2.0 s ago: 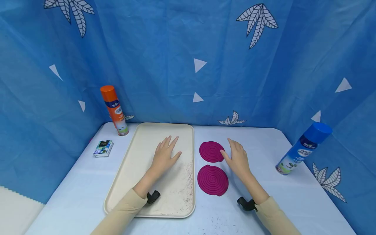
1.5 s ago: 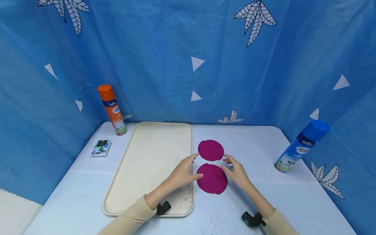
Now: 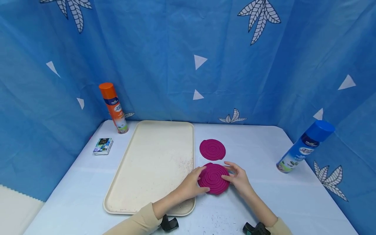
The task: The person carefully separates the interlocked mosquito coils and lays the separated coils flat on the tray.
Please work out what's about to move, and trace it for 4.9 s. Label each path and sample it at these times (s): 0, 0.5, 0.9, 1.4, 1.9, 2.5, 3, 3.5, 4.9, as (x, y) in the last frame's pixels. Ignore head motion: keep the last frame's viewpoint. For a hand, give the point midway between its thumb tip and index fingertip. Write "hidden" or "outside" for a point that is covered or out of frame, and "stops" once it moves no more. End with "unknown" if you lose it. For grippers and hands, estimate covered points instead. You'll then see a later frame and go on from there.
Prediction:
magenta spiral mosquito coil: (214, 178) (207, 154) (199, 135) (200, 138) (195, 134) (195, 136) (196, 139) (193, 141) (177, 128)
magenta spiral mosquito coil: (214, 178) (207, 154) (199, 135) (200, 138) (196, 134) (198, 134) (197, 139) (195, 140) (203, 134)
left hand: (207, 179) (195, 155) (187, 135) (196, 139) (194, 136) (195, 138) (189, 134) (183, 132) (163, 122)
right hand: (224, 170) (218, 147) (209, 132) (209, 131) (202, 134) (205, 132) (209, 132) (207, 135) (216, 132)

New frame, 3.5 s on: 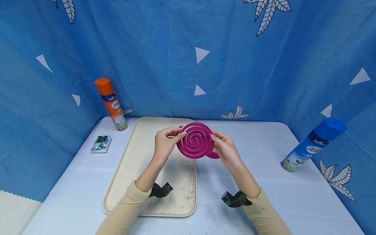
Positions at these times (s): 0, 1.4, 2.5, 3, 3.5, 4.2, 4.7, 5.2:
magenta spiral mosquito coil: (194, 140) (177, 127) (157, 133) stops
magenta spiral mosquito coil: (197, 140) (205, 133) (201, 134) (194, 134) (182, 130) (179, 133) stops
left hand: (184, 131) (162, 120) (144, 130) (140, 130) (141, 128) (141, 127) (160, 129) (203, 141)
right hand: (209, 134) (219, 130) (217, 132) (208, 132) (193, 129) (191, 130) (202, 131) (228, 140)

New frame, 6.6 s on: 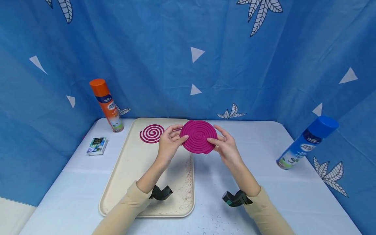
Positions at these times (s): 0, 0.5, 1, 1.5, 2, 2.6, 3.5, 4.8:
magenta spiral mosquito coil: (199, 136) (201, 138) (197, 135) (195, 136) (195, 140) (193, 142) (180, 139) (176, 142)
left hand: (186, 131) (196, 141) (193, 137) (195, 139) (194, 140) (189, 137) (170, 125) (168, 126)
right hand: (212, 132) (213, 132) (202, 134) (203, 134) (202, 136) (207, 135) (215, 131) (215, 133)

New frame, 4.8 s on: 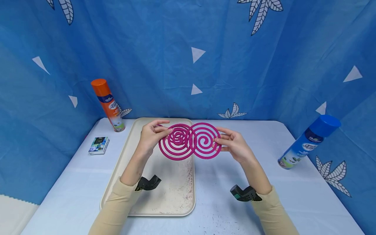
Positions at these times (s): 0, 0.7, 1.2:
magenta spiral mosquito coil: (177, 142) (170, 131) (156, 141)
magenta spiral mosquito coil: (204, 140) (207, 133) (204, 135)
left hand: (169, 125) (155, 120) (147, 129)

